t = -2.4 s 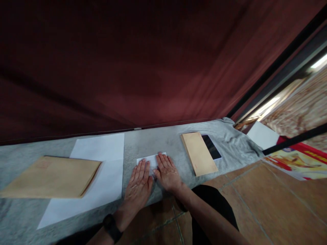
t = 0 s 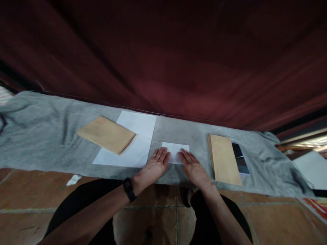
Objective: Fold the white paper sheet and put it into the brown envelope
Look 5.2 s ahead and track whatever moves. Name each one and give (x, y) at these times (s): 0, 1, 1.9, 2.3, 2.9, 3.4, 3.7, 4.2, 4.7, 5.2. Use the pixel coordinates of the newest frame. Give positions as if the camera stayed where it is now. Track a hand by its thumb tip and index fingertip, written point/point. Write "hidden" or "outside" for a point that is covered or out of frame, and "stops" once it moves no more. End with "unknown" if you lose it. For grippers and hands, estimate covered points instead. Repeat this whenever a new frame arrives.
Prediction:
left hand: (162, 163)/(171, 156) (164, 147)/(164, 139) (171, 152)/(170, 145) (177, 161)/(172, 145) (171, 158)/(166, 144) (170, 158)/(165, 144) (167, 157)/(164, 144) (166, 157)/(165, 145) (170, 163)/(171, 149) (168, 162)/(170, 149)
right hand: (188, 166)/(179, 155) (191, 149)/(190, 146) (173, 158)/(173, 147) (173, 158)/(174, 147) (179, 158)/(184, 147) (184, 157)/(190, 146) (171, 160)/(172, 149) (177, 159)/(179, 148) (179, 159)/(181, 148) (184, 159)/(187, 149)

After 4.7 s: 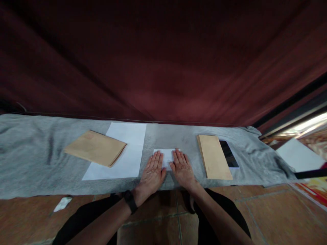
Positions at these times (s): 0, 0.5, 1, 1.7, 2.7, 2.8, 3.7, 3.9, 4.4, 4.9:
left hand: (163, 169)/(163, 154) (161, 167)/(162, 154) (165, 165)/(166, 153) (162, 162)/(160, 150) (168, 180)/(168, 164) (168, 182)/(168, 165) (167, 192)/(167, 172) (165, 191)/(165, 175) (168, 190)/(165, 172) (167, 182)/(165, 166)
right hand: (172, 164)/(173, 152) (177, 163)/(179, 152) (168, 163)/(169, 152) (170, 161)/(173, 150) (174, 161)/(178, 150) (171, 165)/(172, 153) (162, 162)/(160, 152) (155, 170)/(151, 160) (157, 159)/(157, 149) (167, 163)/(172, 152)

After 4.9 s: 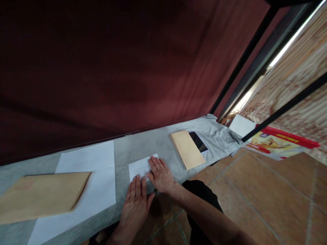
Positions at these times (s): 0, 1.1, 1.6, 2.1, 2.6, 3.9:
left hand: (152, 194)/(145, 178) (145, 187)/(138, 179) (148, 176)/(148, 162) (146, 174)/(143, 162) (148, 174)/(140, 163) (130, 173)/(127, 166)
right hand: (147, 174)/(149, 161) (158, 171)/(159, 159) (147, 172)/(146, 161) (150, 170)/(149, 160) (155, 168)/(156, 157) (151, 182)/(148, 169)

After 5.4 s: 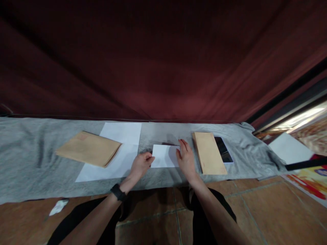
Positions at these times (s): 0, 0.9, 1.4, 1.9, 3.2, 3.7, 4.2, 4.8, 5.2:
left hand: (155, 158)/(151, 163) (162, 160)/(162, 152) (164, 162)/(161, 150) (162, 163)/(158, 149) unknown
right hand: (178, 150)/(177, 141) (164, 163)/(163, 152) (169, 160)/(170, 149) (174, 160)/(177, 149) (170, 162)/(175, 151) (178, 161)/(180, 152) (166, 163)/(167, 151) (170, 161)/(173, 150) (171, 161)/(175, 149)

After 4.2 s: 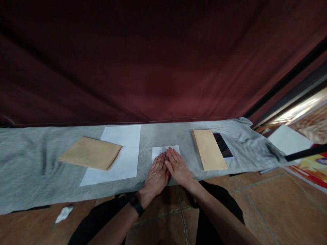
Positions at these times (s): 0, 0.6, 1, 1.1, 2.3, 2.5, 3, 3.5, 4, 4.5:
left hand: (167, 170)/(168, 158) (162, 163)/(157, 152) (159, 162)/(155, 151) (160, 162)/(158, 150) (162, 161)/(156, 150) (162, 161)/(155, 149) (159, 161)/(155, 150) (158, 167)/(162, 157) (155, 163)/(160, 159) (156, 152)/(154, 156)
right hand: (167, 162)/(167, 151) (171, 160)/(174, 149) (172, 160)/(175, 148) (172, 160)/(175, 148) (174, 159)/(177, 149) (177, 159)/(179, 149) (163, 167)/(165, 154) (163, 170)/(167, 154) (169, 164)/(167, 155) (176, 148)/(175, 152)

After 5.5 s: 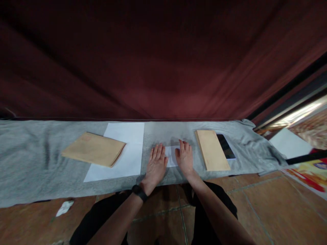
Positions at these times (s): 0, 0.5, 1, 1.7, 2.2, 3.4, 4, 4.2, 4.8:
left hand: (165, 158)/(164, 148) (164, 161)/(162, 149) (161, 162)/(158, 150) (159, 154)/(158, 142) (157, 159)/(162, 159) (171, 163)/(165, 150) (165, 161)/(159, 149) (166, 163)/(160, 150) (165, 166)/(160, 153)
right hand: (177, 149)/(178, 141) (169, 160)/(170, 149) (177, 156)/(179, 146) (179, 146)/(175, 145) (179, 156)/(175, 156) (168, 162)/(167, 151) (175, 159)/(176, 149) (177, 159)/(177, 149) (180, 160)/(180, 150)

